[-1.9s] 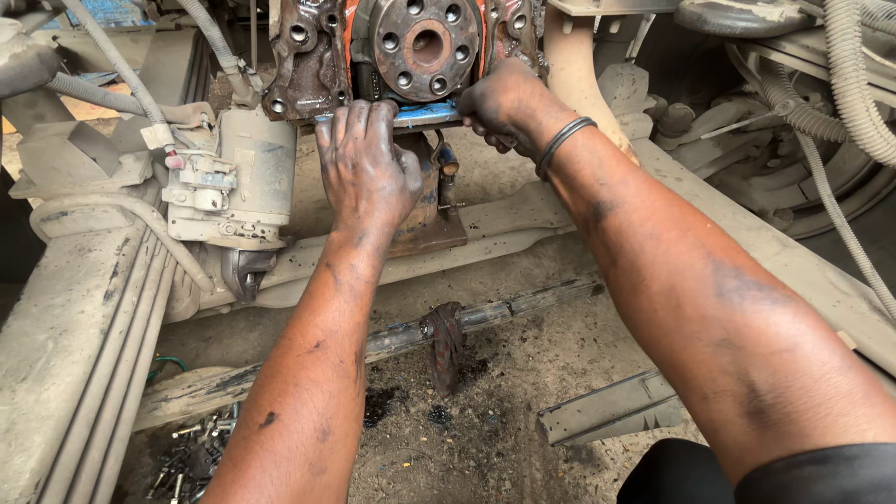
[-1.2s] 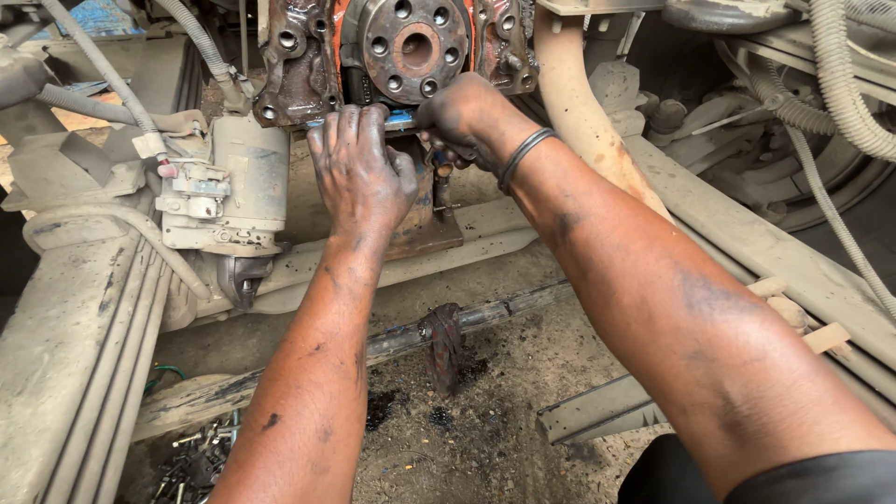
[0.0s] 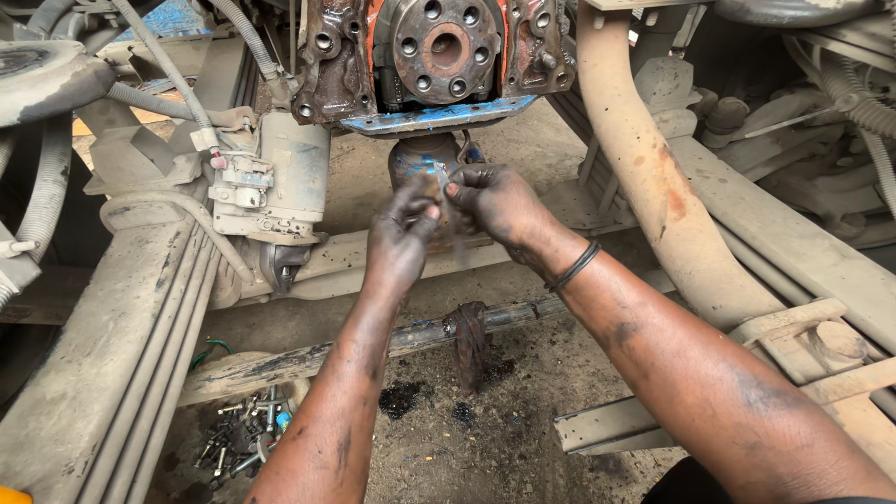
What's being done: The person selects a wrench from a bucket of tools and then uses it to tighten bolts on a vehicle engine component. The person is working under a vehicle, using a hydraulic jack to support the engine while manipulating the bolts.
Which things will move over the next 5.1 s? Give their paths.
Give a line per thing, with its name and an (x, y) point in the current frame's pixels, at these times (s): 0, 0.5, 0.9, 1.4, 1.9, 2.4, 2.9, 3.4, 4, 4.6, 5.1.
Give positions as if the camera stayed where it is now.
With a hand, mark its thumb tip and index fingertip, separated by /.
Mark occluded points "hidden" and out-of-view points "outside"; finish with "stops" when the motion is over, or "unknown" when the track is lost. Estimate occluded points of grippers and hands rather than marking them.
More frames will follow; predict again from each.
thin flat metal scraper blade: (449, 217) (428, 170) (409, 128) hidden hidden hidden (407, 124) (405, 122) (406, 121) (408, 120) hidden
left hand: (427, 210)/(428, 188) (398, 164)/(401, 152) (379, 143)/(395, 124) (389, 133)/(395, 128) (393, 141)/(399, 137) (380, 128)/(391, 148) (381, 141)/(387, 127) (389, 131)/(377, 135) (425, 122)/(403, 131) (395, 131)/(389, 133) (410, 129)/(398, 129)
right hand: (449, 189)/(448, 203) (437, 184)/(442, 196) (447, 225)/(447, 223) (547, 40)/(576, 5) (550, 49)/(570, 16) (551, 52)/(569, 19) (552, 51)/(572, 17) (549, 55)/(573, 23) (547, 57)/(565, 28) (546, 56)/(569, 25) (545, 58)/(566, 33)

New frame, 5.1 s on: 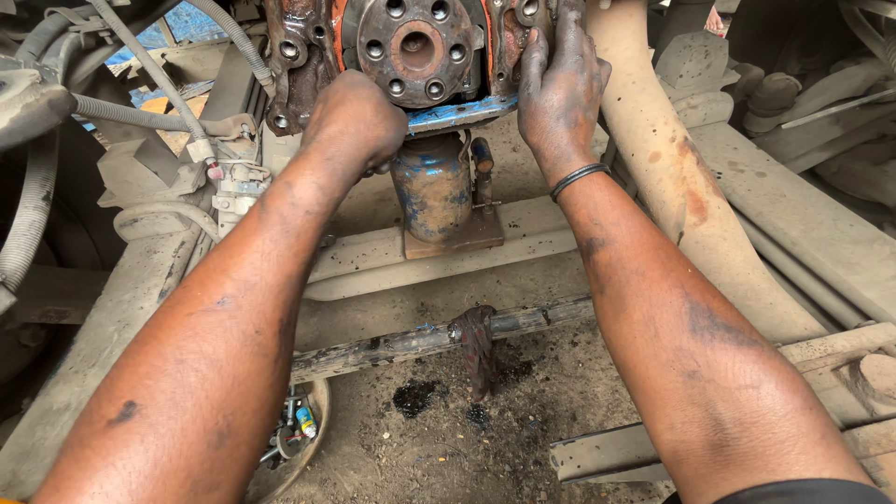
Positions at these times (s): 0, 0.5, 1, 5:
left hand: (389, 127)/(378, 127) (388, 125)/(377, 125) (398, 129)/(390, 127) outside

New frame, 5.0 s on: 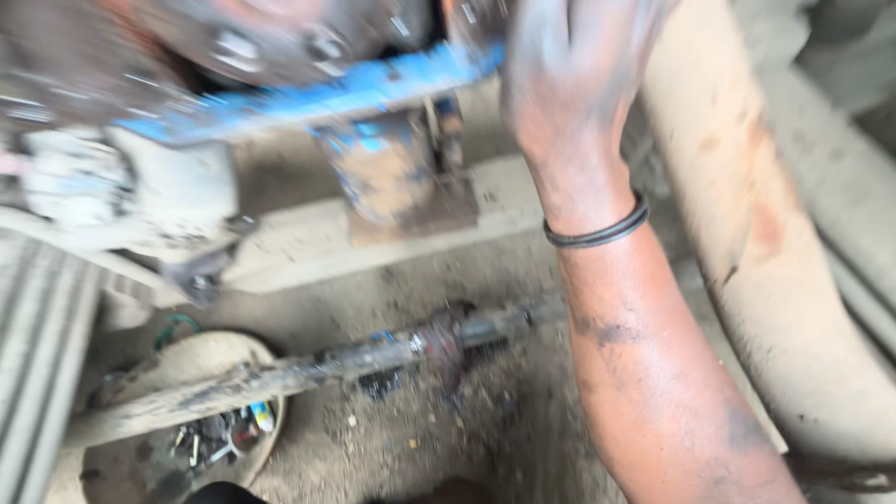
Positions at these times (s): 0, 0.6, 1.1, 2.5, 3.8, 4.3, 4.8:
left hand: (477, 486)/(473, 475) outside outside unknown

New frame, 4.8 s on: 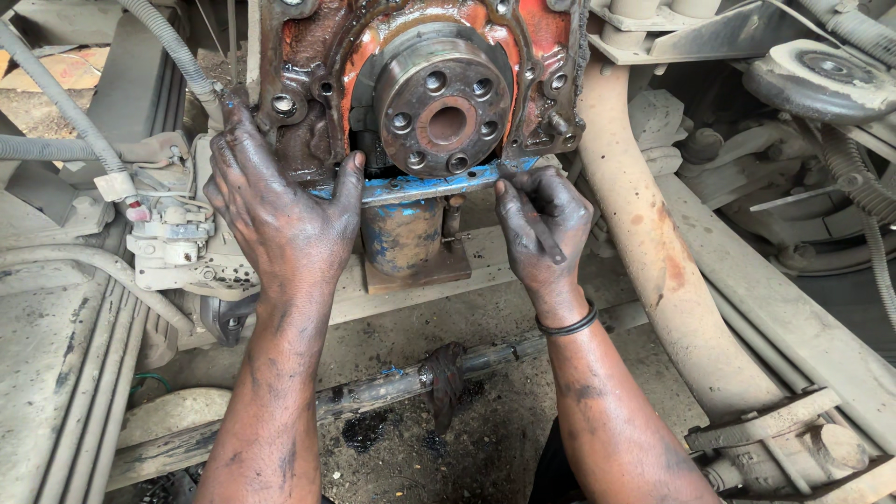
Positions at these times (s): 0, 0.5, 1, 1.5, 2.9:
thin flat metal scraper blade: (533, 218) (574, 210) (562, 217) (571, 213) (511, 214)
right hand: (507, 185)/(516, 189) (540, 165)/(532, 181) (538, 170)/(529, 199) (531, 173)/(520, 192) (499, 186)/(494, 191)

